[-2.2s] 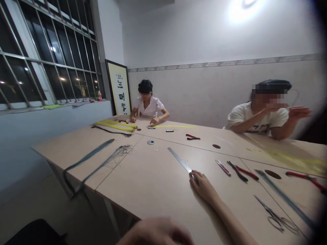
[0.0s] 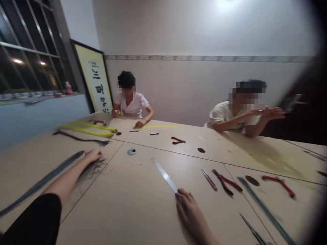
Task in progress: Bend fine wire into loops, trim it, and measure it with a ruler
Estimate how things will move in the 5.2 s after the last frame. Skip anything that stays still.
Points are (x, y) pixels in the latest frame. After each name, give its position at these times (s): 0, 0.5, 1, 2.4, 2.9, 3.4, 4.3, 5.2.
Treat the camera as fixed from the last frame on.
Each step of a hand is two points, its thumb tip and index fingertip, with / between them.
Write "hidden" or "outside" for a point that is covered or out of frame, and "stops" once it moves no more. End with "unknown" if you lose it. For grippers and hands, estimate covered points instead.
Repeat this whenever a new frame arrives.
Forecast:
single fine green wire: hidden hidden hidden hidden hidden hidden (275, 234) (263, 227)
left hand: (105, 153)/(104, 151) (105, 155)/(103, 152) (106, 153)/(104, 151) (132, 175)/(131, 174) (123, 167)/(122, 163) (127, 176)/(126, 170) (269, 227)/(262, 228) (247, 220)/(263, 240)
right hand: (175, 202)/(174, 195) (174, 206)/(167, 202) (96, 213)/(93, 218) (107, 136)/(110, 135) (186, 34)/(179, 56) unknown

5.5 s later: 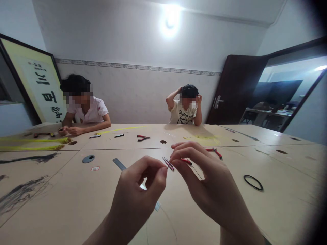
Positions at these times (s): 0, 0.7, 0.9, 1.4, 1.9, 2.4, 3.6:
single fine green wire: (167, 167) (163, 167) (163, 165) (163, 167) (164, 168) (166, 168) (169, 176)
left hand: (160, 167)/(165, 176) (154, 164)/(160, 171) (154, 165)/(161, 174) (153, 167)/(161, 176) (153, 165)/(161, 174) (157, 168)/(164, 176) (162, 181)/(166, 188)
right hand: (175, 157)/(174, 167) (165, 162)/(163, 170) (164, 164)/(163, 171) (164, 167)/(167, 171) (164, 168)/(165, 169) (168, 167)/(169, 172) (171, 174)/(170, 180)

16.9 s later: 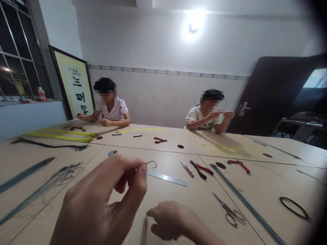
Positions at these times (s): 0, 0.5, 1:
single fine green wire: (151, 163) (154, 169) (193, 225)
left hand: (137, 168)/(142, 169) (141, 174)/(144, 180) (168, 203)/(172, 231)

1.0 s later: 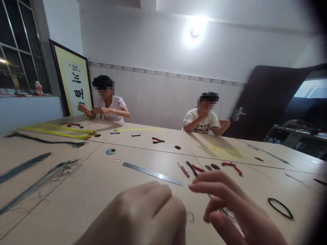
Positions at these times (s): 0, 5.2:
right hand: (198, 199)/(189, 186) (192, 135)/(170, 127)

